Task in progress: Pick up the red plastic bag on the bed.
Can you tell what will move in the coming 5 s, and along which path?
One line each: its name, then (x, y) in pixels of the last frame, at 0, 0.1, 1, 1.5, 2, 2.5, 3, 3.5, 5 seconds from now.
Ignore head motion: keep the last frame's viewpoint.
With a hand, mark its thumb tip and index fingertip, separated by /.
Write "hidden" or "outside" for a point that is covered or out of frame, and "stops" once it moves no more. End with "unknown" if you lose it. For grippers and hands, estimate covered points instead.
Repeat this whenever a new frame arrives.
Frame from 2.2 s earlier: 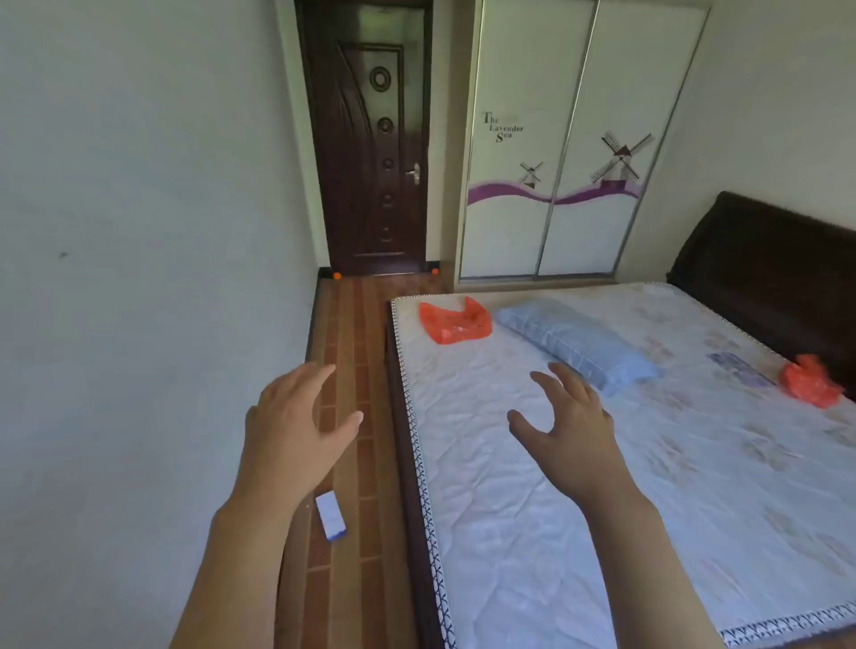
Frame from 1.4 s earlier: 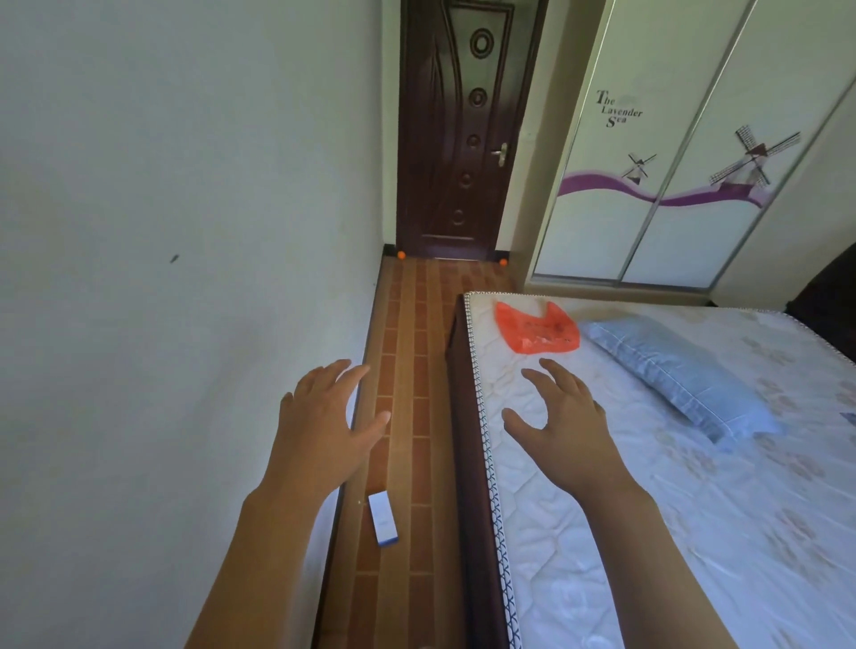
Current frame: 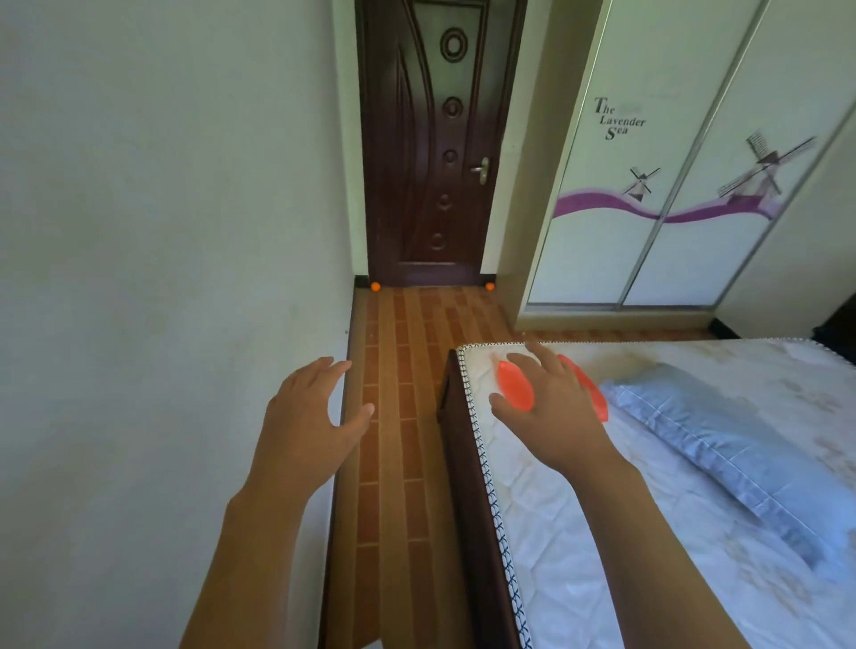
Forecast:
left hand: (378, 401)/(347, 360) (369, 383)/(342, 343) (393, 263)/(375, 243) (428, 230)/(413, 213) (430, 207)/(419, 198) (406, 180)/(398, 172) (396, 164)/(387, 164) (424, 150)/(417, 147) (520, 162)/(527, 158)
right hand: (493, 395)/(506, 356) (481, 377)/(494, 342) (457, 258)/(463, 241) (487, 233)/(493, 222) (484, 216)/(492, 208) (454, 180)/(465, 173) (441, 164)/(448, 166) (462, 155)/(470, 156) (543, 170)/(559, 171)

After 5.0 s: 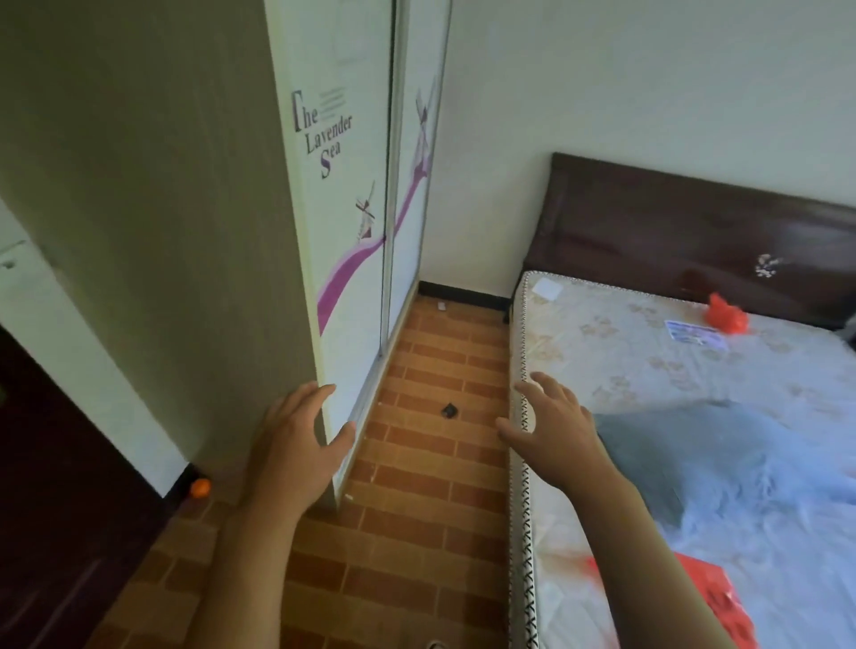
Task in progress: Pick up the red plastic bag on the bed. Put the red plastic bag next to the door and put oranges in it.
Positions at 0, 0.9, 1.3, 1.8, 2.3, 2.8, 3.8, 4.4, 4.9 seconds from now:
red plastic bag with black print: (705, 599) (705, 599) (705, 599) (705, 599) (705, 599) (705, 599) (700, 620) (695, 605) (738, 545)
left hand: (358, 420)/(337, 383) (574, 307)/(565, 282) (662, 312)/(661, 297) (749, 381)/(754, 375) (829, 477)/(831, 464) (720, 555)/(716, 546) (602, 560)/(600, 556) (614, 543)/(617, 541) (728, 490)/(733, 487)
right hand: (497, 416)/(513, 381) (651, 342)/(668, 331) (729, 372)/(762, 367) (823, 469)/outside outside (733, 641)/outside outside outside (798, 612)/(795, 609)

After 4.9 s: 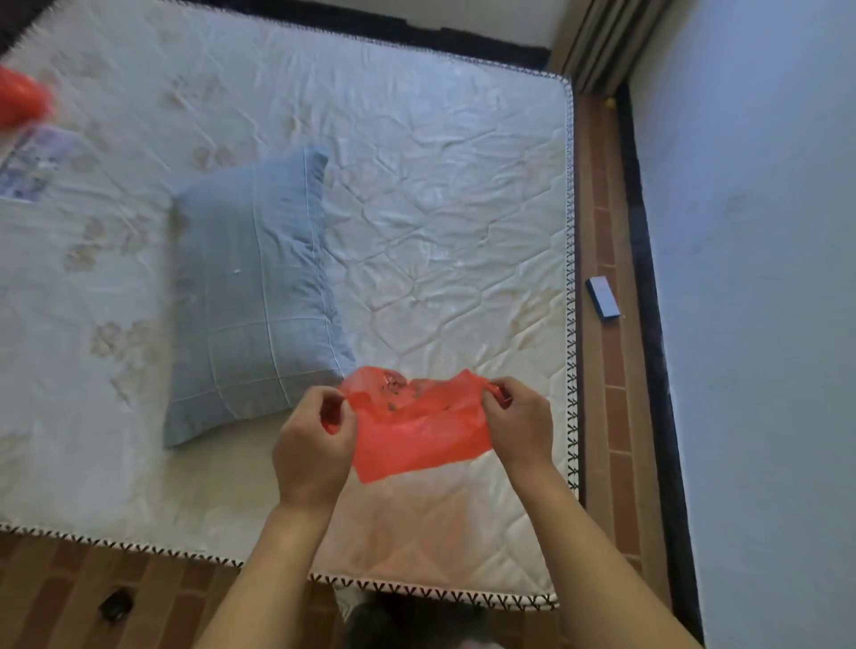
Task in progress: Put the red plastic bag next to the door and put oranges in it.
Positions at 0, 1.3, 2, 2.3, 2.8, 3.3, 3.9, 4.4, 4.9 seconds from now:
red plastic bag with black print: (417, 423) (27, 581) hidden hidden hidden hidden hidden hidden outside
left hand: (346, 406)/(344, 403) outside unknown
right hand: (487, 391)/(482, 390) (246, 451)/(236, 465) unknown

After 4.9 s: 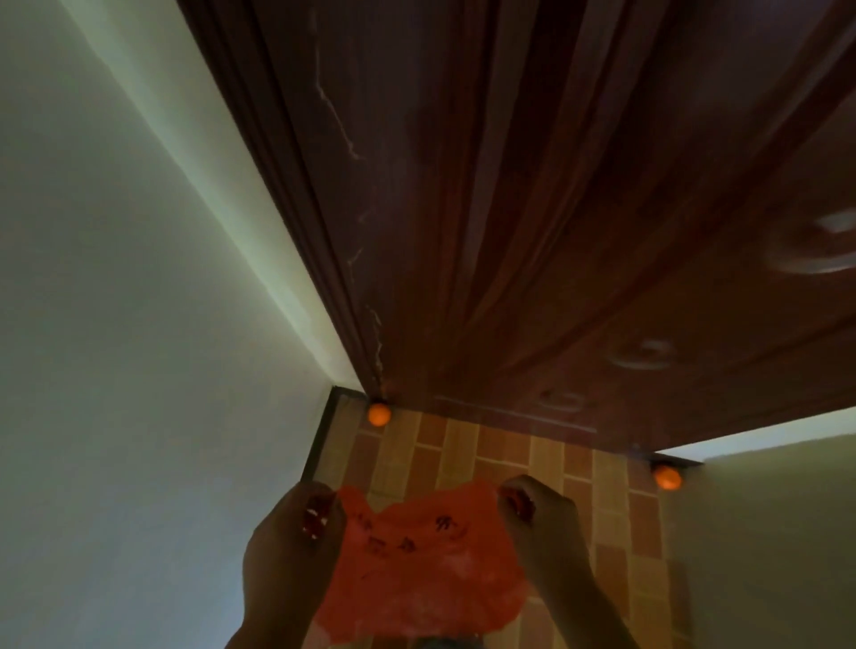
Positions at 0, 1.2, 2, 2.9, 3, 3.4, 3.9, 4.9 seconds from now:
red plastic bag with black print: (423, 565) (414, 492) (409, 481) (401, 497) (405, 501) (407, 499) (403, 493) (409, 517)
left hand: (344, 507)/(337, 507) (394, 474)/(392, 473) (375, 502)/(382, 482) (405, 497)/(413, 469) (413, 500)/(420, 473) (412, 497)/(420, 470) (393, 508)/(389, 474) (392, 501)/(402, 473)
right hand: (494, 500)/(492, 497) (432, 483)/(440, 457) (424, 483)/(417, 456) (429, 488)/(428, 485) (437, 497)/(437, 488) (410, 510)/(422, 476) (430, 501)/(429, 470) (414, 573)/(415, 562)

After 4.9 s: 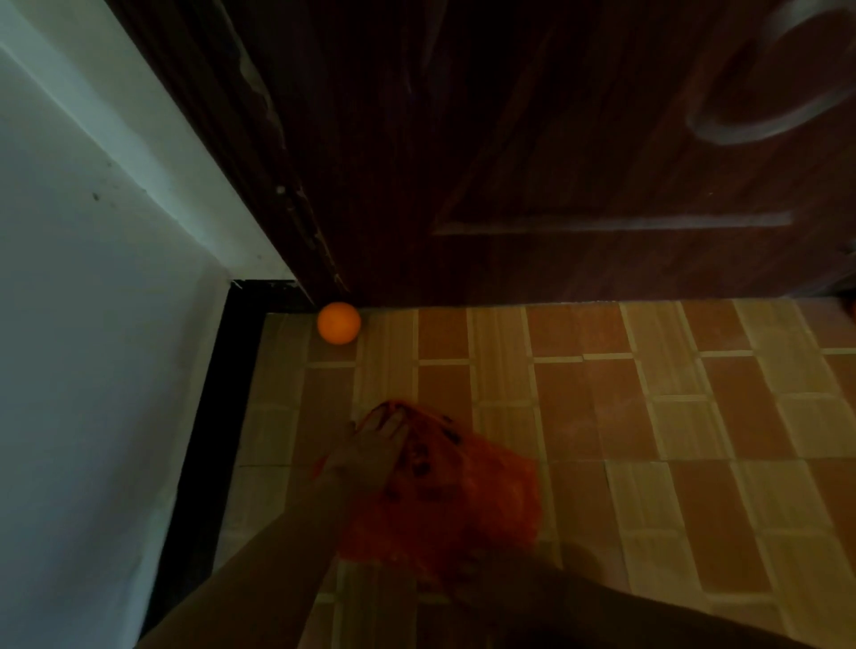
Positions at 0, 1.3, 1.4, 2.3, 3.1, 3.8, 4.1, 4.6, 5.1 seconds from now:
red plastic bag with black print: (439, 495) (421, 479) (417, 479) (400, 477) (360, 462) (356, 471) (378, 461) (399, 456) (358, 466)
orange: (338, 322) (338, 322) (338, 322) (338, 326) (332, 319) (334, 438) (343, 457) (343, 457) (303, 449)
left hand: (398, 473)/(405, 417) (384, 462)/(384, 403) (365, 460)/(360, 404) (296, 477)/(317, 457) (241, 474)/(263, 459) (292, 439)/(295, 409) (322, 431)/(324, 402) (352, 434)/(349, 428) (272, 494)/(278, 479)
right hand: (474, 604)/(468, 579) (418, 435)/(409, 372) (396, 415)/(390, 357) (363, 346)/(339, 321) (350, 349)/(326, 327) (361, 454)/(333, 412) (417, 500)/(408, 443) (437, 442)/(439, 437) (441, 434)/(444, 425)

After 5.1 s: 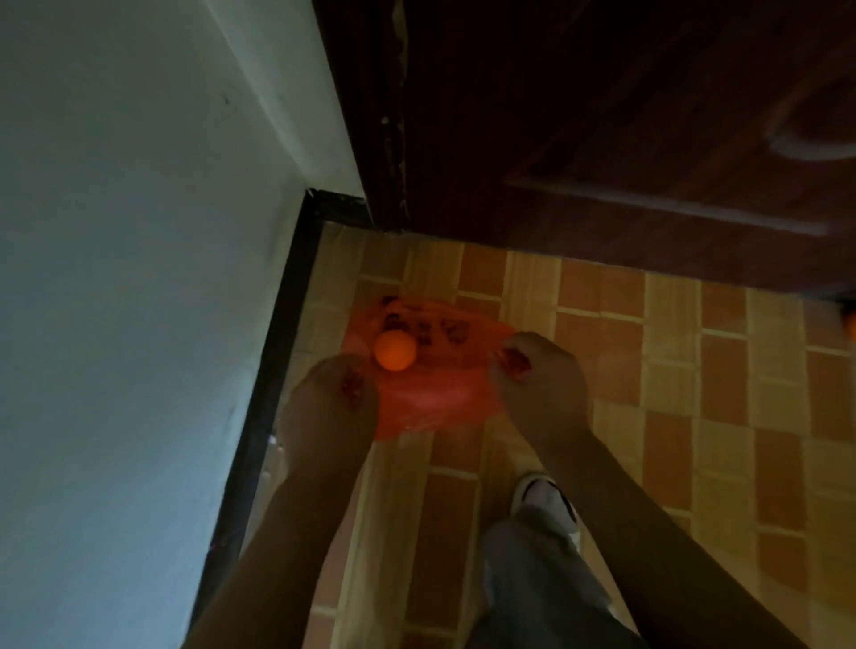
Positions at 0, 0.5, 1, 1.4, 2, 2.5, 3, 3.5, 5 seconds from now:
red plastic bag with black print: (428, 368) hidden hidden hidden hidden hidden hidden hidden outside
orange: (395, 349) hidden hidden hidden hidden hidden hidden hidden outside

